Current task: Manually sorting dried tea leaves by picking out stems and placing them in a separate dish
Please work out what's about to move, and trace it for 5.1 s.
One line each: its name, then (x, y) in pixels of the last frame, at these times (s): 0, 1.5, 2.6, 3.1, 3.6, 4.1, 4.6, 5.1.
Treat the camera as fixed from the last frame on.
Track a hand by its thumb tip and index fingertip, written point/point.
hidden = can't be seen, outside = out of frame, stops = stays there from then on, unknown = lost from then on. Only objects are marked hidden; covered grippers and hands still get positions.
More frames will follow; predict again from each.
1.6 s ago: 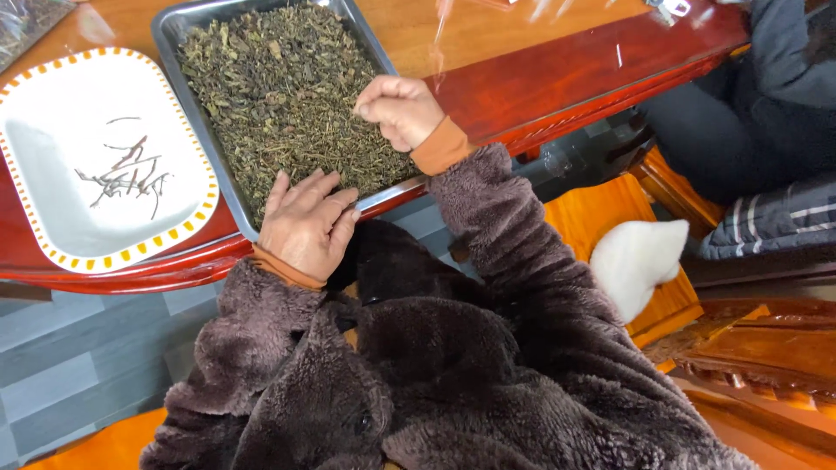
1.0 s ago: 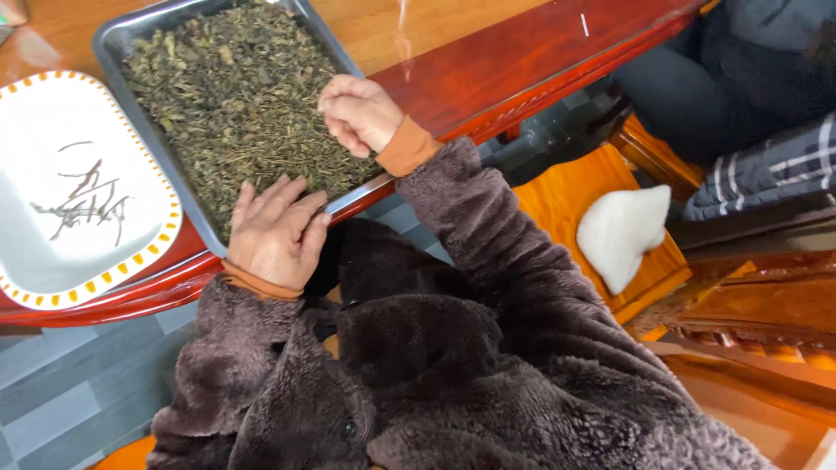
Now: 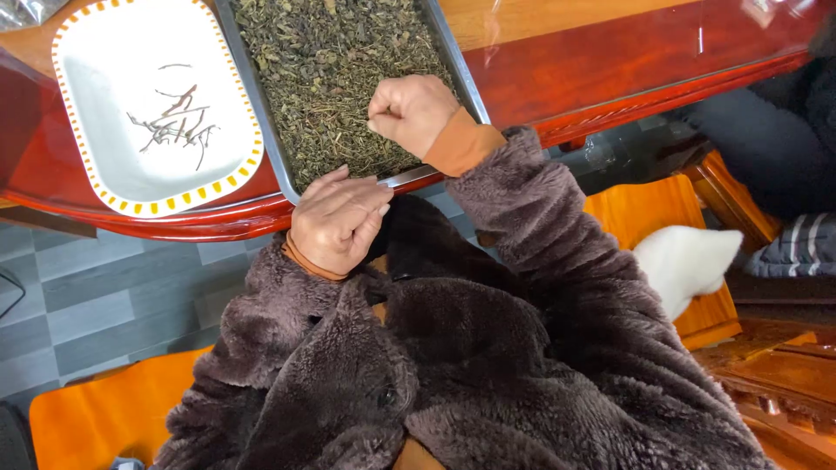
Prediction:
left hand: (382, 204)/(389, 195) (373, 144)/(375, 134) (382, 161)/(369, 167) (375, 161)/(366, 162) (348, 143)/(345, 149) (338, 144)/(339, 142) (338, 148)/(340, 142) (346, 149)/(347, 141)
right hand: (370, 123)/(372, 125) (406, 88)/(414, 101) (406, 85)/(409, 90) (436, 72)/(438, 80) (428, 84)/(422, 78) (378, 88)/(378, 80) (387, 83)/(397, 91) (387, 97)/(385, 98)

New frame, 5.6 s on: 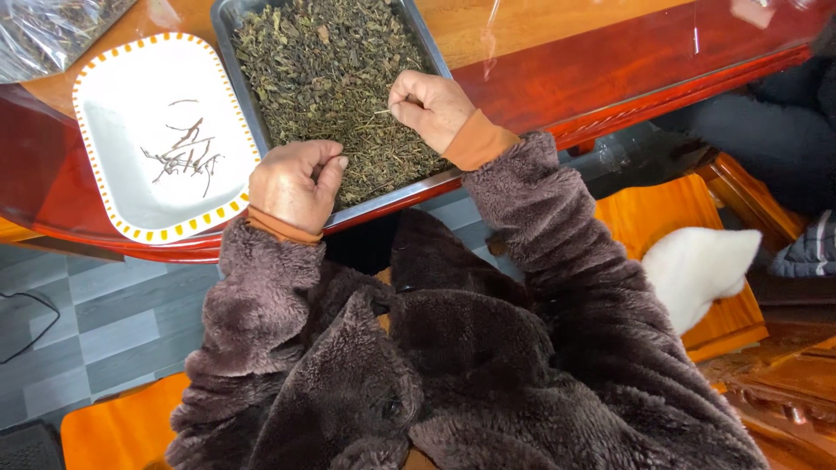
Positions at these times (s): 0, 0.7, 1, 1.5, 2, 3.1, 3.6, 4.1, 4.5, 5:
thin pale tea stem: (383, 112) (371, 116) (350, 127) (315, 143) hidden hidden hidden hidden hidden hidden
left hand: (340, 158)/(342, 150) (316, 104)/(358, 97) (324, 122)/(338, 115) (282, 105)/(316, 88) (59, 81)/(7, 73) (324, 145)/(314, 145) (320, 134)/(310, 144) (333, 123)/(330, 127) (303, 103)/(296, 106) (311, 117)/(300, 114)
right hand: (396, 107)/(399, 115) (387, 102)/(384, 114) (339, 137)/(333, 140) (346, 101)/(343, 98) (438, 108)/(433, 100) (454, 121)/(437, 119) (455, 120)/(438, 119) (455, 121)/(439, 120) (387, 115)/(387, 118) (374, 95)/(379, 101)

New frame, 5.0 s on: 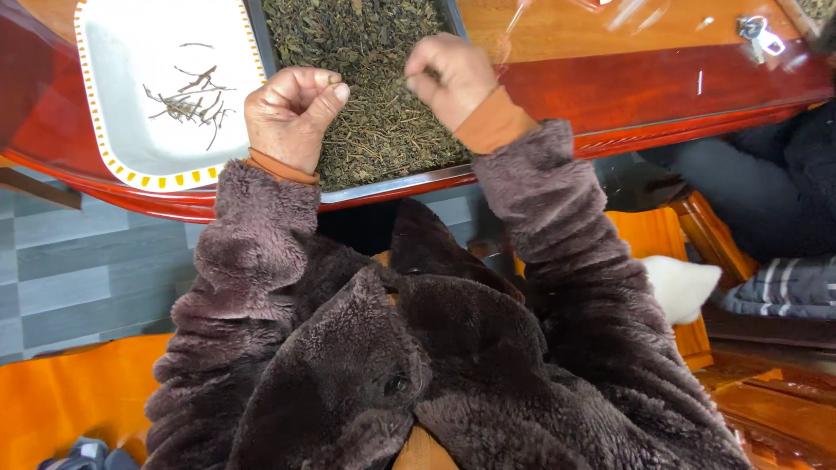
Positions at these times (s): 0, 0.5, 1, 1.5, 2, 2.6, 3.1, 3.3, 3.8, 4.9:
short curved dark tea stem: (404, 82) (420, 98) (382, 91) (170, 66) (172, 146) stops
straight yellowish tea stem: hidden hidden hidden hidden hidden hidden (366, 94) (339, 74) (317, 71) hidden
left hand: (345, 89)/(334, 84) (338, 88)/(337, 70) (377, 105)/(379, 84) (208, 34)/(189, 2) (343, 113)/(345, 91) (368, 141)/(368, 129) (356, 102)/(351, 106) (341, 92)/(329, 95) (324, 96)/(321, 66) (285, 92)/(280, 60)
right hand: (409, 79)/(414, 86) (418, 90)/(418, 93) (383, 94)/(385, 89) (419, 122)/(413, 128) (445, 116)/(427, 112) (430, 80)/(418, 72) (427, 100)/(412, 101) (385, 135)/(382, 138) (381, 128)/(386, 136) (449, 90)/(447, 75)

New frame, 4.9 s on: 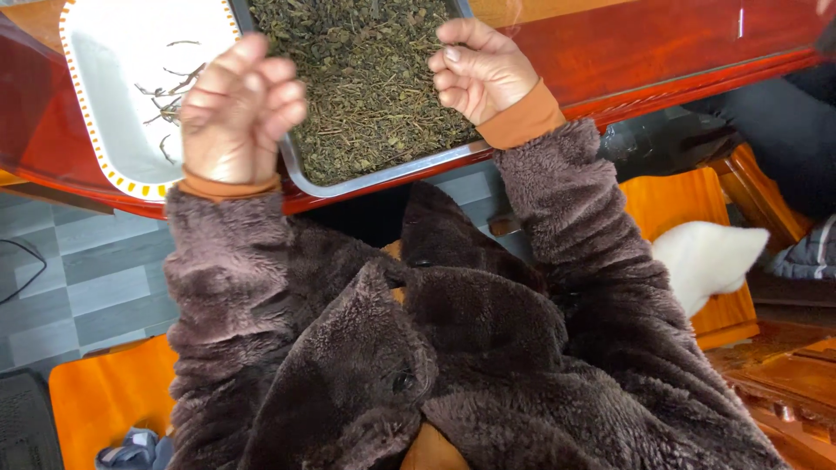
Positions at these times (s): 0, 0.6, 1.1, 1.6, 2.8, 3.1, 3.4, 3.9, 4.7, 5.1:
left hand: (263, 78)/(256, 43) (138, 102)/(69, 57) (83, 118)/(39, 87) (128, 142)/(130, 117) (318, 162)/(335, 152) (313, 164)/(331, 156) (317, 161)/(336, 151) (323, 96)/(328, 106) (335, 92)/(334, 96) (317, 75)/(321, 62)
right hand: (445, 57)/(441, 40) (338, 109)/(331, 108) (334, 131)/(342, 140) (355, 90)/(349, 90) (204, 47)/(213, 53) (164, 49)/(168, 66) outside (456, 18)/outside (476, 41)/(478, 21) (481, 39)/(482, 23)

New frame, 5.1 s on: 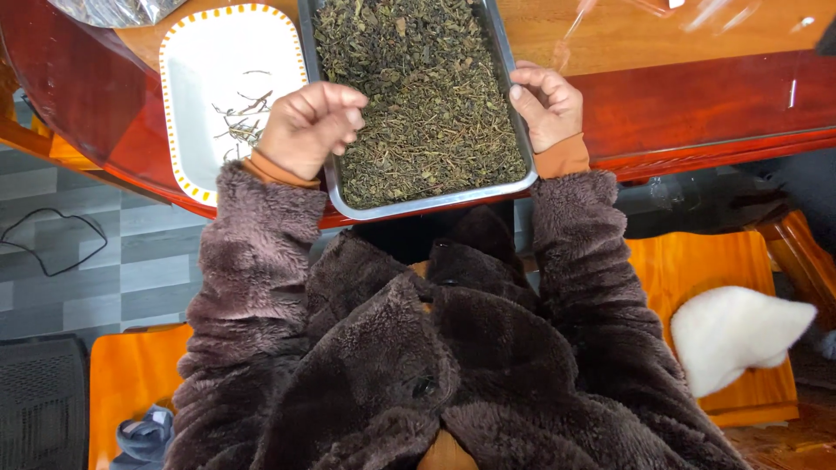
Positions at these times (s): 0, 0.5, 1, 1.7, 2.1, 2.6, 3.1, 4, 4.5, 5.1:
left hand: (358, 112)/(363, 102) (360, 116)/(367, 116) (360, 124)/(363, 137) (344, 101)/(340, 91) (370, 143)/(384, 139) (374, 134)/(378, 139) (372, 116)/(364, 116) (345, 150)/(335, 126) (342, 148)/(337, 127) (334, 148)/(331, 137)
right hand: (512, 90)/(514, 76) (513, 86)/(515, 74) (511, 87)/(513, 75) (513, 88)/(514, 75) (512, 88)/(513, 75) (512, 87)/(513, 75) (511, 87)/(513, 74) (513, 84)/(515, 72) (500, 101)/(500, 97) (456, 133)/(458, 137)

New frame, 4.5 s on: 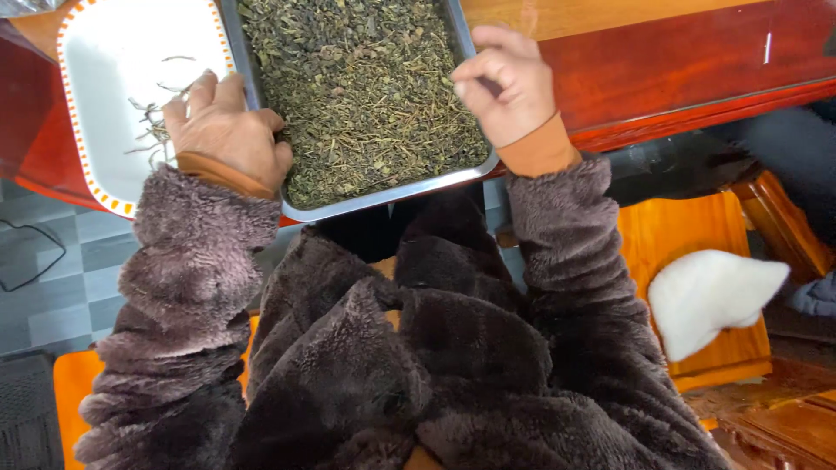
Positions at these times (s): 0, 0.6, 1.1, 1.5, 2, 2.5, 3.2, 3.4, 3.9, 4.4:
small bunch of thin brown tea stems: hidden hidden (416, 97) (418, 89) (418, 86) (383, 106) (385, 101) (377, 97) (404, 72) (429, 79)
left hand: (289, 145)/(281, 121) (281, 145)/(275, 133) (261, 125)/(238, 81) (281, 127)/(273, 125) (298, 122)/(292, 116) (313, 123)/(304, 127) (311, 117)/(310, 119) (322, 114)/(319, 115) (330, 111)/(329, 106) (371, 120)/(368, 109)
right hand: (458, 82)/(456, 79) (414, 120)/(416, 125) (414, 100)/(416, 106) (412, 94)/(417, 102) (417, 93)/(418, 83) (388, 102)/(381, 100) (390, 86)/(389, 91) (379, 98)/(378, 90) (393, 58)/(397, 71) (427, 54)/(430, 51)

